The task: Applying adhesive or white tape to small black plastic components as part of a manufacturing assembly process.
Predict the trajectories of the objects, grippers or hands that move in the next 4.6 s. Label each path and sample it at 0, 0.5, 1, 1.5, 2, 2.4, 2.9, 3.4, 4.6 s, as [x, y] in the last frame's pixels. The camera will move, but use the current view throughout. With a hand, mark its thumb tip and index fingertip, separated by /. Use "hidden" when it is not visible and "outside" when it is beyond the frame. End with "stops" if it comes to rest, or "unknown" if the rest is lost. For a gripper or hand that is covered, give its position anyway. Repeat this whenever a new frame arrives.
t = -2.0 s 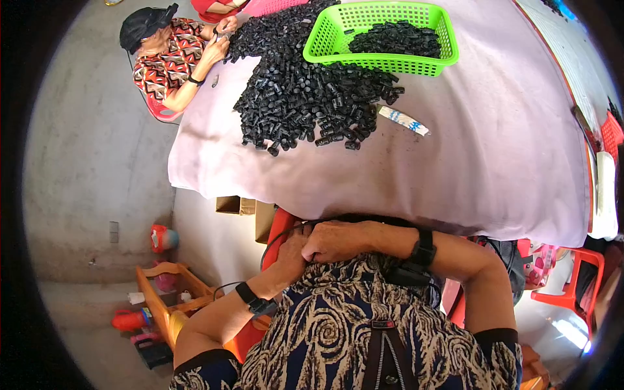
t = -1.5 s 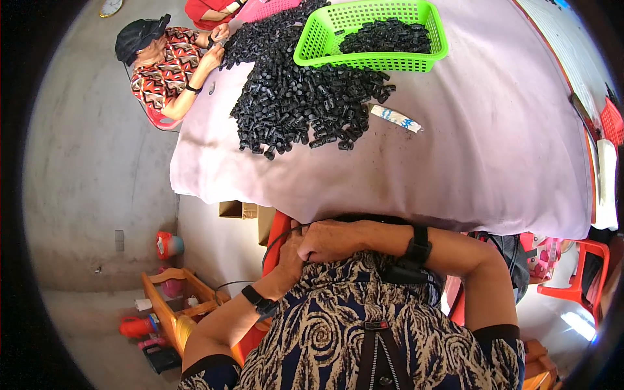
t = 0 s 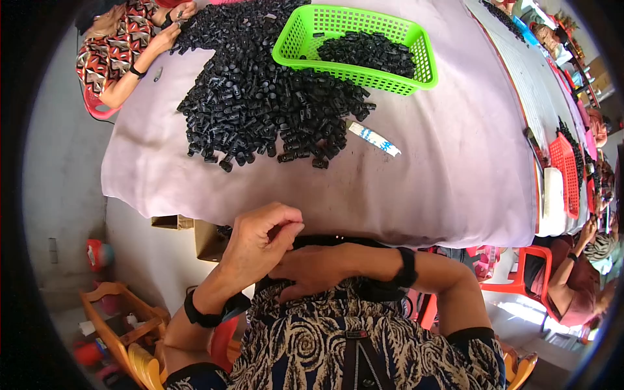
small blade with white and blue taped handle: [374, 139] [368, 130] [369, 139] [400, 113] [405, 117] [415, 121] stops
small black plastic component: hidden hidden hidden [349, 131] [383, 120] [388, 122] [387, 120] [387, 121] [382, 127]
left hand: [297, 226]/[297, 223] [279, 160]/[279, 150] [288, 165]/[285, 156] [340, 136]/[344, 133] [376, 121]/[384, 117] [379, 122]/[382, 119] [379, 124]/[387, 121] [380, 125]/[389, 122] [379, 135]/[382, 121]
right hand: [285, 295]/[285, 288] [373, 136]/[375, 129] [380, 145]/[382, 142] [393, 119]/[386, 121] [405, 113]/[392, 113] [394, 123]/[390, 116] [390, 124]/[388, 113] [395, 121]/[388, 114] [389, 123]/[387, 121]

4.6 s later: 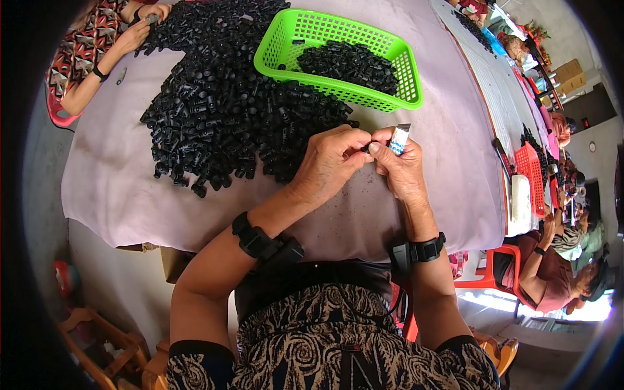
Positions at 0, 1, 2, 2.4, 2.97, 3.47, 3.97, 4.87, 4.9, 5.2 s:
small blade with white and blue taped handle: [398, 142] [401, 142] [400, 143] [399, 145] [407, 143] [409, 135] [389, 138] [379, 147] stops
small black plastic component: [368, 147] [370, 144] [367, 149] [366, 150] [380, 147] [375, 146] [363, 133] stops
left hand: [365, 156]/[368, 141] [368, 153]/[370, 138] [363, 154]/[368, 143] [363, 156]/[367, 144] [372, 149]/[375, 144] [368, 145]/[377, 144] [359, 136]/[369, 135] stops
right hand: [374, 143]/[372, 140] [379, 144]/[374, 134] [376, 143]/[374, 144] [373, 147]/[373, 147] [385, 144]/[380, 138] [400, 134]/[383, 129] [391, 133]/[380, 140] [369, 151]/[372, 144] stops

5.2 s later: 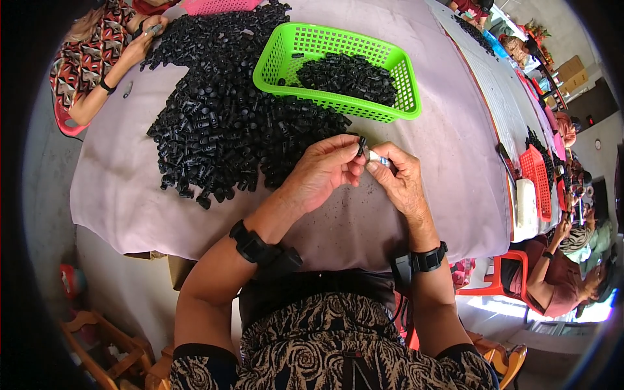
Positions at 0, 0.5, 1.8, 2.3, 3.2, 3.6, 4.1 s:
small blade with white and blue taped handle: [379, 159] [411, 137] [376, 161] [379, 162] [396, 154] [406, 128] [358, 160]
small black plastic component: [362, 146] [368, 150] [363, 148] [364, 150] [370, 159] hidden hidden
left hand: [354, 145]/[364, 145] [359, 149]/[370, 152] [356, 147]/[364, 145] [356, 150]/[365, 150] [363, 156]/[373, 159] [357, 146]/[367, 155] [280, 138]/[288, 138]
right hand: [367, 164]/[371, 157] [397, 144]/[399, 144] [376, 152]/[380, 156] [381, 149]/[385, 159] [372, 155]/[373, 153] [379, 134]/[387, 128] [346, 161]/[347, 153]

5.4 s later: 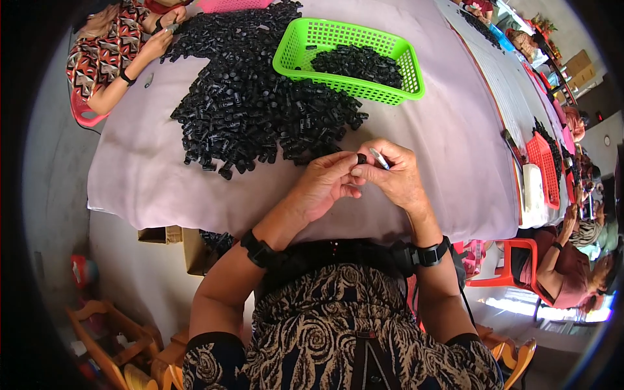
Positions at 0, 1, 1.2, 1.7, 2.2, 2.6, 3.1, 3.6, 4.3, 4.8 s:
small blade with white and blue taped handle: [379, 159] [382, 168] [382, 172] [381, 173] [396, 155] [387, 166] [381, 172] [406, 149] [377, 170] [379, 170]
small black plastic component: [362, 159] [361, 160] [361, 161] [362, 164] [375, 180] [360, 161] [361, 162] [367, 167] [359, 159] [360, 161]
left hand: [351, 157]/[362, 160] [353, 160]/[362, 165] [351, 159]/[361, 161] [354, 161]/[364, 163] [362, 171]/[373, 175] [354, 160]/[363, 166] [353, 161]/[363, 163] [361, 168]/[371, 174] [351, 160]/[362, 158] [352, 161]/[362, 160]
right hand: [357, 168]/[362, 159] [376, 173]/[376, 165] [372, 178]/[373, 168] [371, 180]/[372, 170] [386, 164]/[387, 158] [379, 172]/[382, 163] [371, 179]/[372, 170] [398, 156]/[397, 153] [369, 177]/[370, 168] [370, 177]/[371, 169]

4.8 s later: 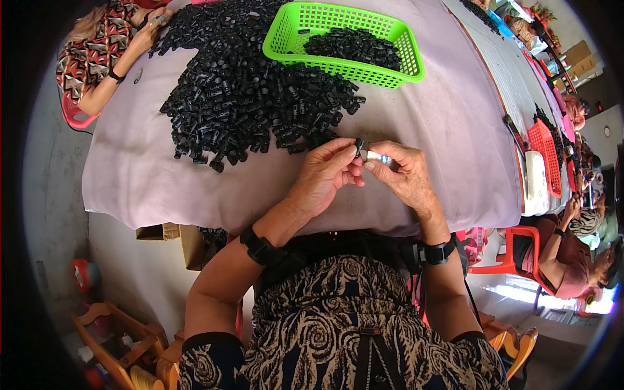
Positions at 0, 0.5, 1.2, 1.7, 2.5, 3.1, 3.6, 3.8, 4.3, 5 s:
small blade with white and blue taped handle: [378, 157] [405, 134] [390, 145] [390, 144] [403, 89] [344, 115] [365, 116] [374, 131] [372, 153] [388, 144]
small black plastic component: [358, 147] [363, 149] [366, 158] [366, 154] [376, 103] hidden hidden hidden hidden hidden
small black plastic component: hidden hidden hidden hidden hidden hidden [357, 119] [360, 132] [358, 148] [363, 146]
left hand: [349, 148]/[360, 146] [354, 151]/[365, 153] [357, 153]/[371, 165] [359, 156]/[369, 170] [362, 158]/[370, 175] [377, 181]/[377, 182] [364, 166]/[368, 168] [343, 142]/[354, 144] [347, 145]/[359, 150] [356, 154]/[362, 146]
right hand: [369, 165]/[370, 156] [397, 140]/[396, 136] [371, 149]/[370, 151] [370, 149]/[371, 152] [379, 92]/[376, 94] [339, 125]/[344, 114] [350, 128]/[357, 119] [358, 142]/[365, 128] [354, 158]/[358, 143] [365, 146]/[366, 144]

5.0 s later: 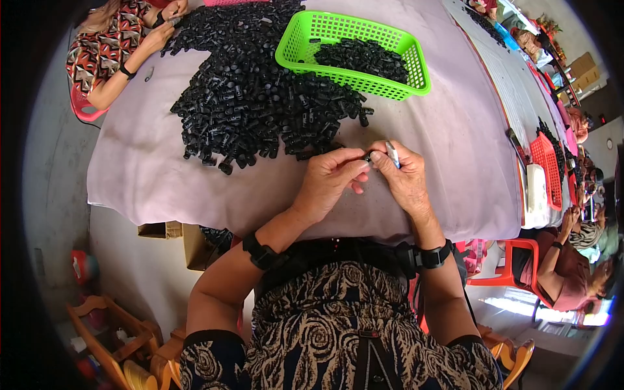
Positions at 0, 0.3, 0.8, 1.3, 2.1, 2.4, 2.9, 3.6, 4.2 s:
small blade with white and blue taped handle: [393, 155] [385, 155] [390, 150] [388, 156] [378, 158] [383, 154] [407, 117] [369, 116] [376, 153]
small black plastic component: [369, 156] [368, 157] [366, 158] [368, 156] [364, 164] [363, 167] [384, 128] hidden hidden
small black plastic component: [364, 119] [364, 119] [364, 119] [364, 119] [364, 119] [364, 119] [364, 119] [364, 138] [363, 154]
left hand: [362, 163]/[367, 156] [364, 169]/[368, 160] [363, 167]/[364, 156] [362, 166]/[366, 156] [362, 173]/[360, 159] [363, 174]/[360, 162] [359, 171]/[358, 162] [365, 177]/[365, 170] [352, 155]/[357, 151]
right hand: [371, 156]/[372, 154] [367, 159]/[370, 159] [374, 156]/[370, 155] [371, 158]/[368, 152] [363, 161]/[367, 163] [369, 158]/[368, 162] [394, 121]/[387, 122] [367, 124]/[372, 118] [372, 162]/[370, 159]

